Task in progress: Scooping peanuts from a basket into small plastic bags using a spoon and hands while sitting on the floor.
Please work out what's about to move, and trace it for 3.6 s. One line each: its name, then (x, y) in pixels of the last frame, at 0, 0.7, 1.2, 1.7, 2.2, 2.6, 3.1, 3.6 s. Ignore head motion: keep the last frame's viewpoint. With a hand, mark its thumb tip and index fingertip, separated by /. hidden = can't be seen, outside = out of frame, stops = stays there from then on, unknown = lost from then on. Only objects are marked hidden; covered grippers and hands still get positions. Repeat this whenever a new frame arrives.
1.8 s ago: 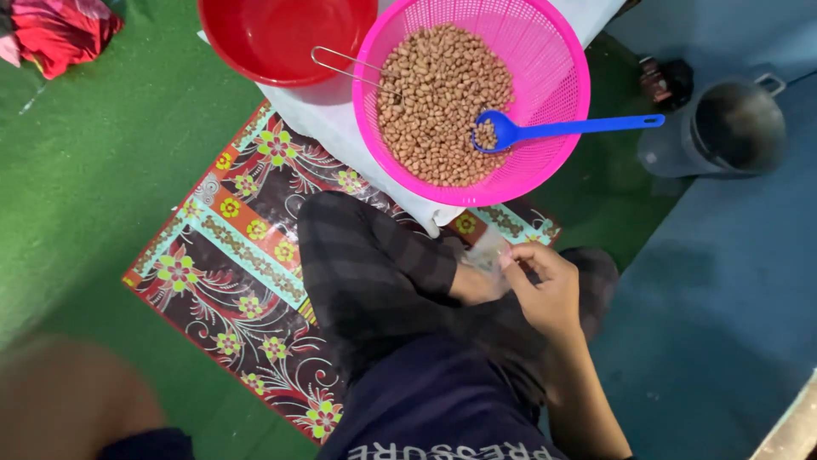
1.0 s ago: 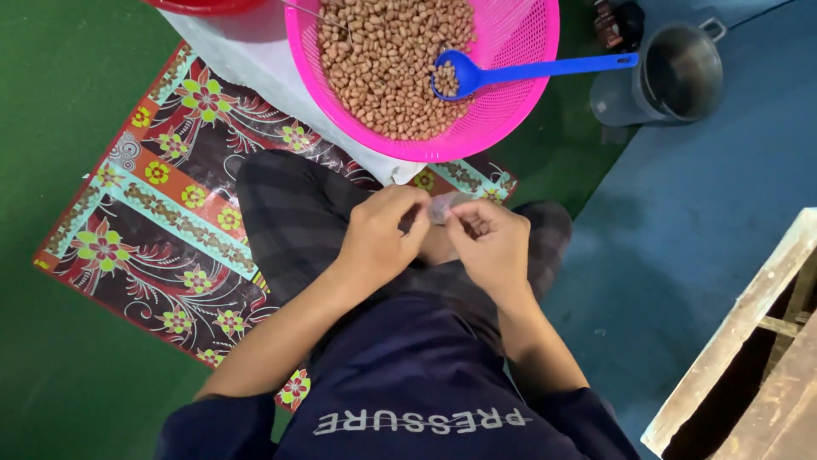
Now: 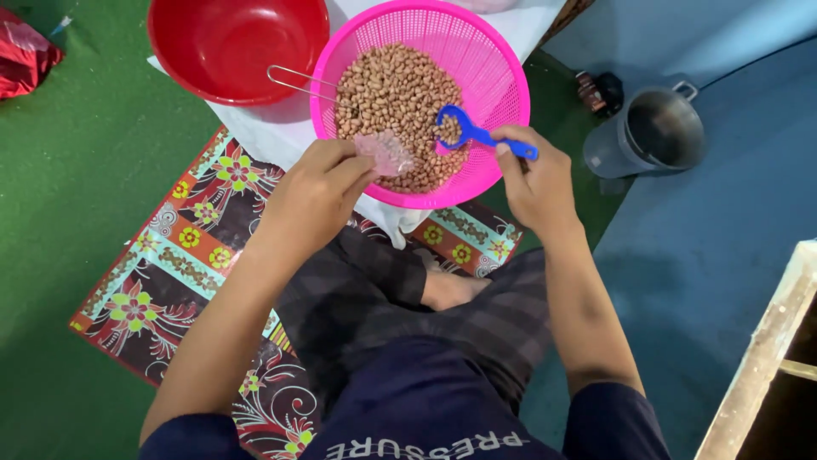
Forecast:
blue plastic spoon: (483, 135) (503, 124) (478, 129) (474, 132) (423, 143) stops
small clear zip bag: (384, 155) (394, 141) (405, 137) (401, 129) (414, 193) (431, 274) (417, 285) (417, 263)
left hand: (375, 171)/(373, 163) (388, 154)/(383, 150) (396, 150)/(382, 130) (400, 142)/(387, 124) (409, 192)/(412, 182) (422, 283)/(425, 275) (406, 287)/(412, 284) (403, 263)/(405, 264)
right hand: (504, 146)/(494, 138) (529, 143)/(519, 137) (512, 174)/(502, 168) (502, 197)/(490, 177) (484, 220)/(480, 177) (441, 276)/(439, 268) (427, 283)/(424, 281) (428, 277)/(428, 267)

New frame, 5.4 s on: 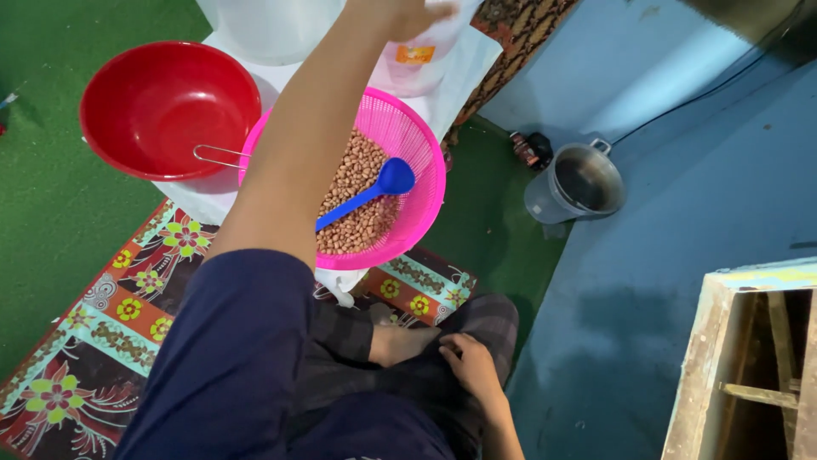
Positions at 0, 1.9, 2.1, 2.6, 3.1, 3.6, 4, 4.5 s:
bunch of clear zip bags: hidden hidden (188, 63) (202, 116) (201, 132) stops
small clear zip bag: hidden hidden hidden hidden (136, 108) (330, 294) (376, 334) (401, 327)
right hand: (444, 353)/(442, 342) (449, 349)/(449, 343) (445, 348)/(445, 342) (453, 348)/(453, 344) (401, 345)/(398, 332) (331, 323)/(336, 304) (394, 348)/(390, 336) (381, 357)/(393, 348)

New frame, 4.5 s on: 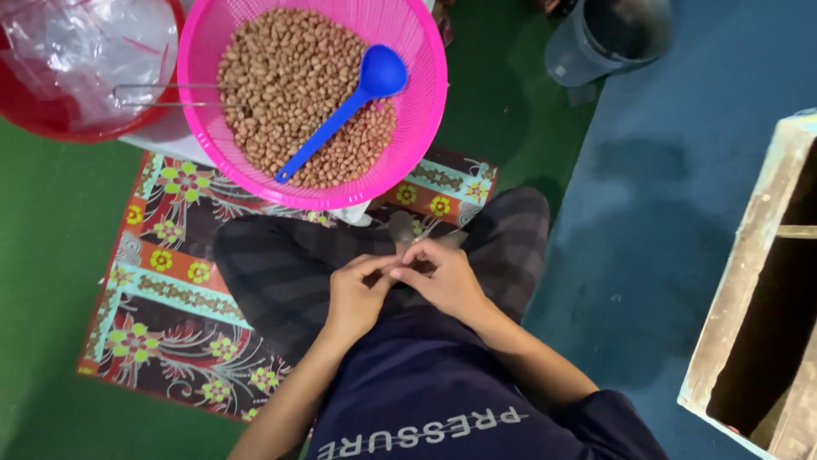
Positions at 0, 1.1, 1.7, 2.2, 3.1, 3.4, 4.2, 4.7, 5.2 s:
small clear zip bag: (408, 238) (392, 233) (409, 238) (408, 240) (405, 239) (397, 234) (402, 241) (395, 244) (345, 256)
left hand: (400, 274)/(401, 261) (390, 252)/(387, 261) (381, 239)/(373, 228) (388, 241)/(385, 230) (390, 245)/(393, 240) (377, 241)/(383, 226) (388, 249)/(389, 236) (386, 251)/(383, 234) (335, 262)/(340, 250)
right hand: (394, 273)/(405, 261) (401, 248)/(410, 257) (436, 232)/(434, 234) (426, 225)/(415, 215) (420, 225)/(404, 220) (415, 224)/(410, 224) (414, 230)/(404, 228) (407, 231)/(405, 232) (465, 188)/(464, 190)

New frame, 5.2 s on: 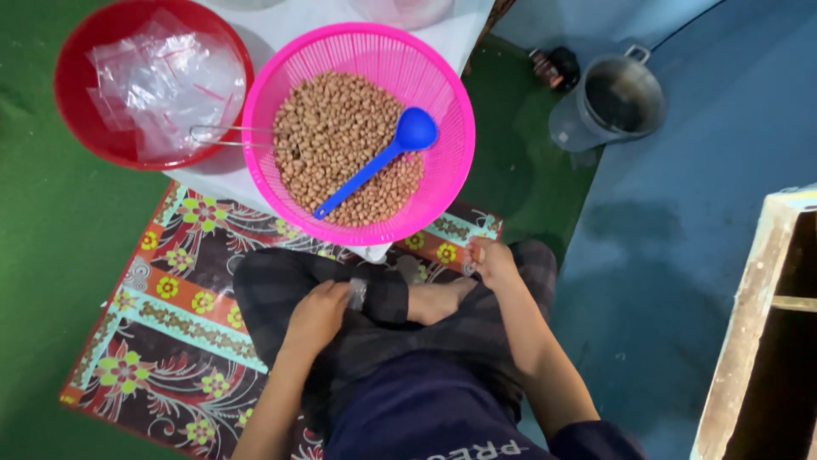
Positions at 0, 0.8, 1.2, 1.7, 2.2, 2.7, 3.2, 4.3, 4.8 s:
blue plastic spoon: (378, 162) (378, 162) (378, 162) (378, 162) (378, 162) (378, 162) (378, 162) (379, 162) (402, 146)
small clear zip bag: (356, 294) (339, 279) (341, 287) (400, 299) (381, 316) (395, 311) (385, 292) (291, 283) (270, 246)
left hand: (346, 299)/(351, 288) (328, 293)/(330, 285) (329, 298)/(331, 287) (393, 304)/(394, 292) (378, 325)/(376, 313) (386, 327)/(383, 324) (370, 316)/(377, 311) (292, 285)/(284, 281) (258, 260)/(249, 247)
right hand: (473, 238)/(471, 240) outside (461, 219)/(455, 210) (413, 298)/(407, 282) (385, 310)/(378, 288) (385, 321)/(396, 312) (395, 311)/(394, 308) (345, 210)/(327, 194) (386, 134)/(381, 120)

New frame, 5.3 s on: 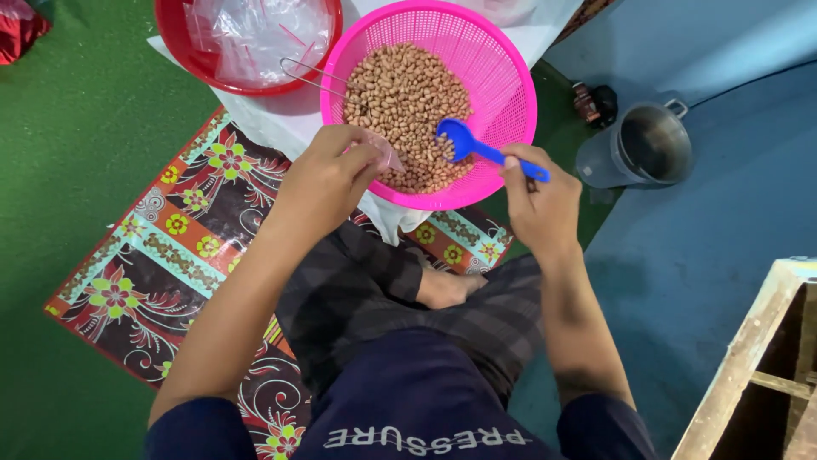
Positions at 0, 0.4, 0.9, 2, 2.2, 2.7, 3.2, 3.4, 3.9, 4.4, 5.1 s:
blue plastic spoon: (486, 151) (509, 142) (481, 152) (527, 144) (490, 157) (506, 152) (521, 147) (492, 153) (492, 153) (492, 168) (486, 179)
small clear zip bag: (382, 153) (400, 156) (418, 153) (416, 165) (418, 127) (407, 135) (431, 145) (426, 147) (424, 147) (425, 149) (432, 287)
left hand: (384, 163)/(377, 156) (401, 166)/(397, 159) (410, 158)/(403, 136) (441, 134)/(437, 132) (420, 124)/(414, 122) (409, 151)/(408, 140) (426, 158)/(425, 132) (427, 157)/(420, 134) (428, 158)/(418, 135) (430, 140)/(421, 132) (426, 286)/(430, 276)
right hand: (509, 159)/(499, 155) (546, 157)/(534, 151) (511, 195)/(505, 182) (548, 169)/(544, 156) (497, 187)/(494, 170) (533, 177)/(524, 167) (556, 181)/(547, 168) (523, 192)/(518, 180) (533, 194)/(522, 181) (528, 178)/(522, 170) (436, 288)/(437, 277)

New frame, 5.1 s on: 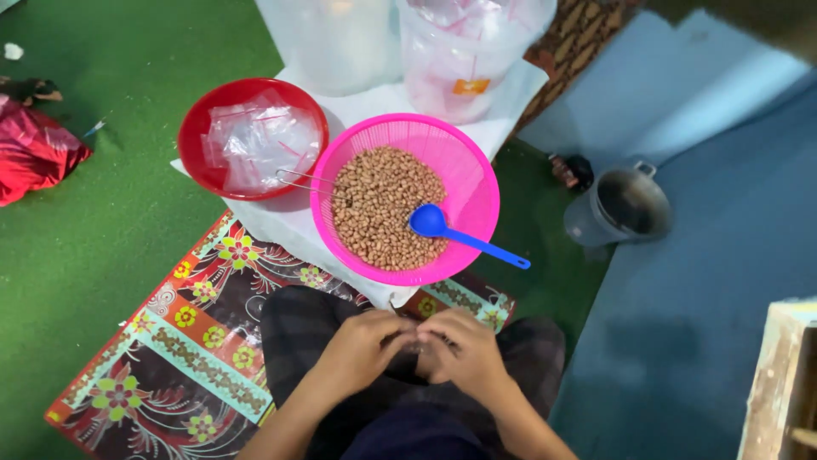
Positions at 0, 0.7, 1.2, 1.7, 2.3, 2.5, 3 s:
small clear zip bag: (417, 340) (405, 335) (446, 293) hidden hidden hidden hidden
left hand: (412, 339)/(415, 329) (395, 344)/(399, 342) (367, 311)/(360, 295) (333, 308)/(319, 292) (327, 310)/(316, 296) (263, 261)/(257, 254) (243, 131)/(242, 132)
right hand: (421, 341)/(422, 330) (414, 342)/(409, 339) (473, 297)/(471, 295) unknown

